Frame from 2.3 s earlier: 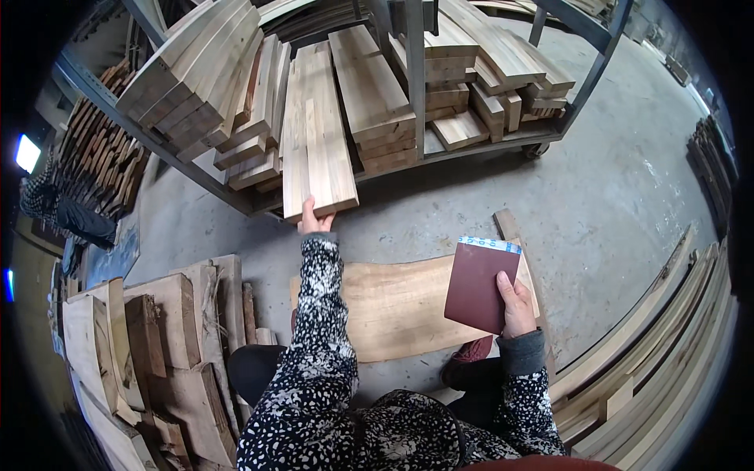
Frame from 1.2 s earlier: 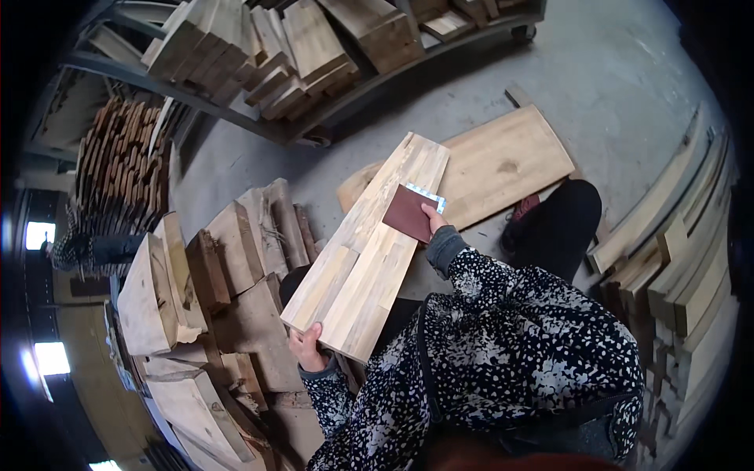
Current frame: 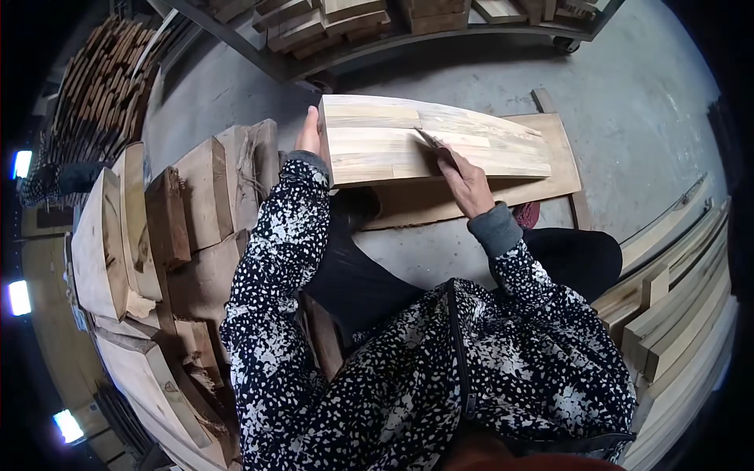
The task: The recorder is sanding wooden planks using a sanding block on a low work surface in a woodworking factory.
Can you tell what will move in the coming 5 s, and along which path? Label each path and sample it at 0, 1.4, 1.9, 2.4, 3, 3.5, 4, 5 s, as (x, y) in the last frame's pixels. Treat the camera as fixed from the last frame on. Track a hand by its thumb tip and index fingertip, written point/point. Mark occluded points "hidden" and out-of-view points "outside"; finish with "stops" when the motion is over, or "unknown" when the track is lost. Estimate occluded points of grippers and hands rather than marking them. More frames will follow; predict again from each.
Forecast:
maroon sandpaper pad: (436, 146) (405, 119) (364, 103) (503, 137) (503, 142) (394, 119) (490, 126) (411, 161)
left hand: (309, 106)/(333, 115) (272, 108)/(329, 120) (282, 101)/(326, 109) (285, 96)/(334, 114) (291, 101)/(324, 119) (326, 115)/(328, 119) (311, 116)/(314, 122) (315, 109)/(317, 117)
right hand: (441, 166)/(443, 139) (402, 142)/(393, 112) (361, 130)/(350, 97) (489, 146)/(493, 129) (493, 154)/(497, 140) (395, 148)/(389, 113) (482, 142)/(490, 122) (420, 181)/(410, 147)

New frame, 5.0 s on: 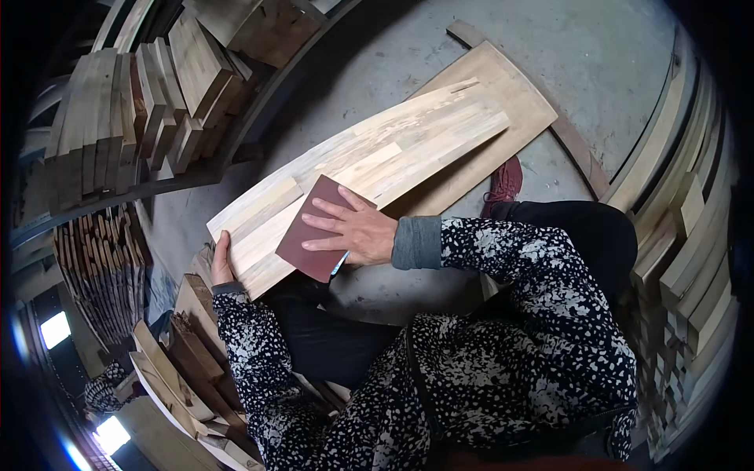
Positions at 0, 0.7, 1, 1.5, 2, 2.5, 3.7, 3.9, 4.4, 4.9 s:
pale laminated wooden plank: (359, 168) (354, 171) (353, 168) (350, 175) (339, 170) (323, 166) (335, 181) (335, 181) (351, 191) (329, 189)
maroon sandpaper pad: (324, 227) (318, 207) (352, 181) (319, 208) (491, 109) (322, 164) (351, 115) (473, 84) (352, 140) (462, 94)
left hand: (222, 232)/(236, 225) (203, 232)/(226, 220) (200, 232)/(226, 222) (223, 213)/(250, 202) (227, 187)/(258, 185) (230, 184)/(259, 190) (212, 233)/(252, 215) (215, 231)/(253, 214) (200, 250)/(231, 233) (212, 235)/(249, 224)
right hand: (347, 236)/(313, 217) (328, 243)/(301, 214) (359, 206)/(337, 181) (341, 236)/(310, 215) (485, 109)/(477, 91) (331, 163)/(317, 138) (358, 137)/(343, 115) (463, 99)/(458, 82) (369, 158)/(348, 131) (464, 111)/(465, 93)

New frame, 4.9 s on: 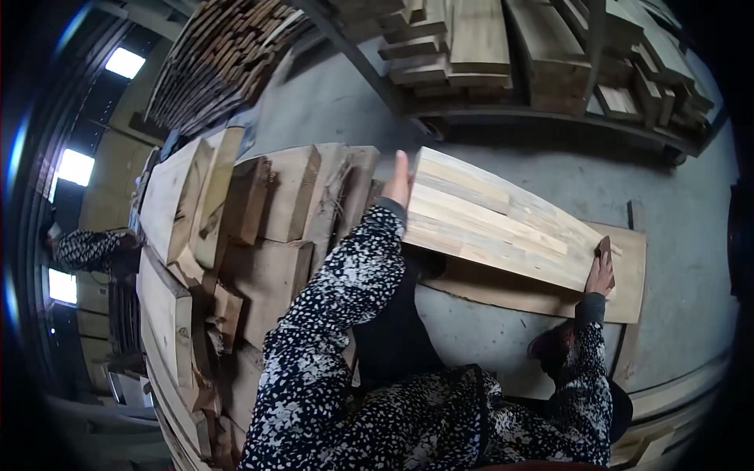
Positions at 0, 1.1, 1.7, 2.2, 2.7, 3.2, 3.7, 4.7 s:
pale laminated wooden plank: (509, 224) (518, 223) (517, 233) (520, 237) (521, 234) (521, 231) (529, 232) (554, 265)
maroon sandpaper pad: (603, 250) (519, 230) (610, 282) (504, 230) (614, 275) (443, 232) (603, 277) (650, 258)
left hand: (398, 151)/(424, 176) (410, 147)/(430, 168) (385, 144)/(408, 160) (391, 150)/(415, 166) (414, 156)/(419, 167) (389, 146)/(424, 171) (442, 176)/(432, 168) (483, 253)/(483, 186)
right hand: (595, 261)/(604, 250) (509, 258)/(514, 230) (594, 289)/(605, 279) (489, 270)/(498, 227) (604, 278)/(614, 273) (448, 266)/(437, 228) (594, 280)/(596, 285) (648, 276)/(647, 259)

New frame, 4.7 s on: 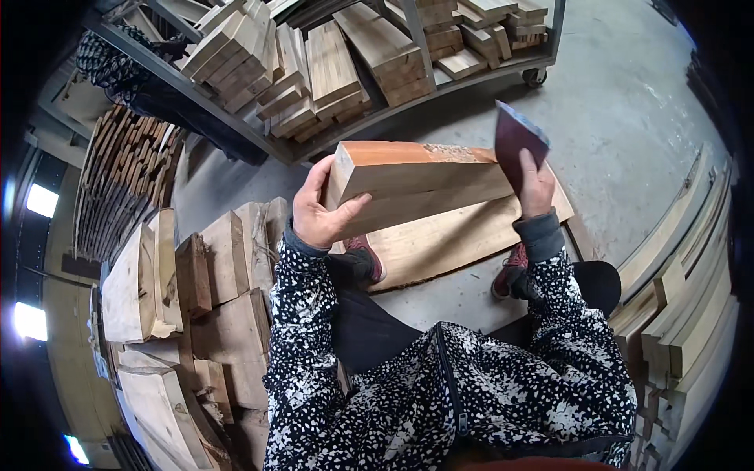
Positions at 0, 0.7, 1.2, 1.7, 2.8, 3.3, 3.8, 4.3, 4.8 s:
pale laminated wooden plank: (424, 179) (457, 185) (461, 196) (424, 216) (419, 193) (411, 197) (414, 202) (424, 199) (415, 198)
maroon sandpaper pad: (518, 141) (521, 170) (500, 215) (436, 239) (340, 181) (454, 193) (483, 197) (343, 214) (503, 198)
left hand: (367, 198)/(345, 156) (386, 218)/(367, 164) (431, 210)/(417, 118) (298, 196)/(324, 175) (311, 166)/(338, 161) (305, 162)/(329, 158) (304, 169)/(328, 166) (311, 163)/(341, 165) (307, 165)/(333, 163)
right hand: (525, 153)/(519, 145) (526, 197)/(525, 176) (500, 226)/(510, 193) (440, 266)/(435, 233) (364, 207)/(333, 177) (450, 218)/(449, 190) (479, 217)/(475, 201) (353, 252)/(331, 218) (494, 214)/(499, 199)

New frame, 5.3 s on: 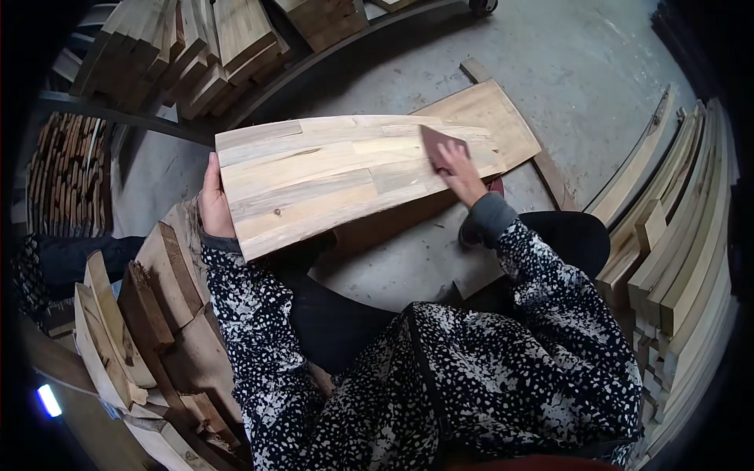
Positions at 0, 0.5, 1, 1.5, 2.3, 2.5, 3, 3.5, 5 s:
pale laminated wooden plank: (359, 165) (368, 164) (342, 171) (356, 169) (358, 161) (362, 163) (366, 161) (364, 164) (358, 163)
maroon sandpaper pad: (443, 150) (350, 176) (443, 129) (426, 115) (454, 127) (375, 146) (457, 143) (356, 207) (421, 128)
right hand: (440, 174)/(439, 146) (369, 208)/(353, 167) (436, 151)/(438, 130) (423, 133)/(423, 113) (437, 143)/(440, 124) (375, 178)/(367, 141) (452, 165)/(453, 141) (379, 240)/(346, 211) (427, 152)/(418, 129)

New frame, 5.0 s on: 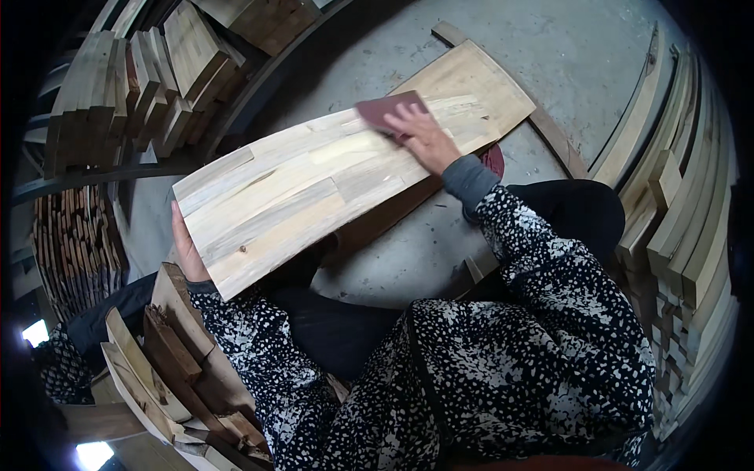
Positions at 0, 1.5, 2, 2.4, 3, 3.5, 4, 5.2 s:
pale laminated wooden plank: (330, 171) (326, 173) (324, 179) (334, 179) (342, 183) (343, 179) (362, 172) (363, 163)
maroon sandpaper pad: (392, 114) (322, 162) (326, 157) (396, 153) (444, 170) (465, 131) (294, 220) (501, 72)
left hand: (176, 207)/(204, 185) (179, 200)/(208, 176) (179, 200)/(209, 179) (209, 206)/(228, 198) (215, 221)/(213, 195) (273, 247)/(240, 202) (287, 251)/(246, 210) (287, 254)/(248, 211)
right hand: (404, 139)/(389, 117) (359, 187)/(312, 171) (351, 187)/(322, 158) (411, 176)/(393, 153) (472, 160)/(457, 155) (488, 116)/(475, 111) (340, 237)/(277, 236) (503, 91)/(498, 75)

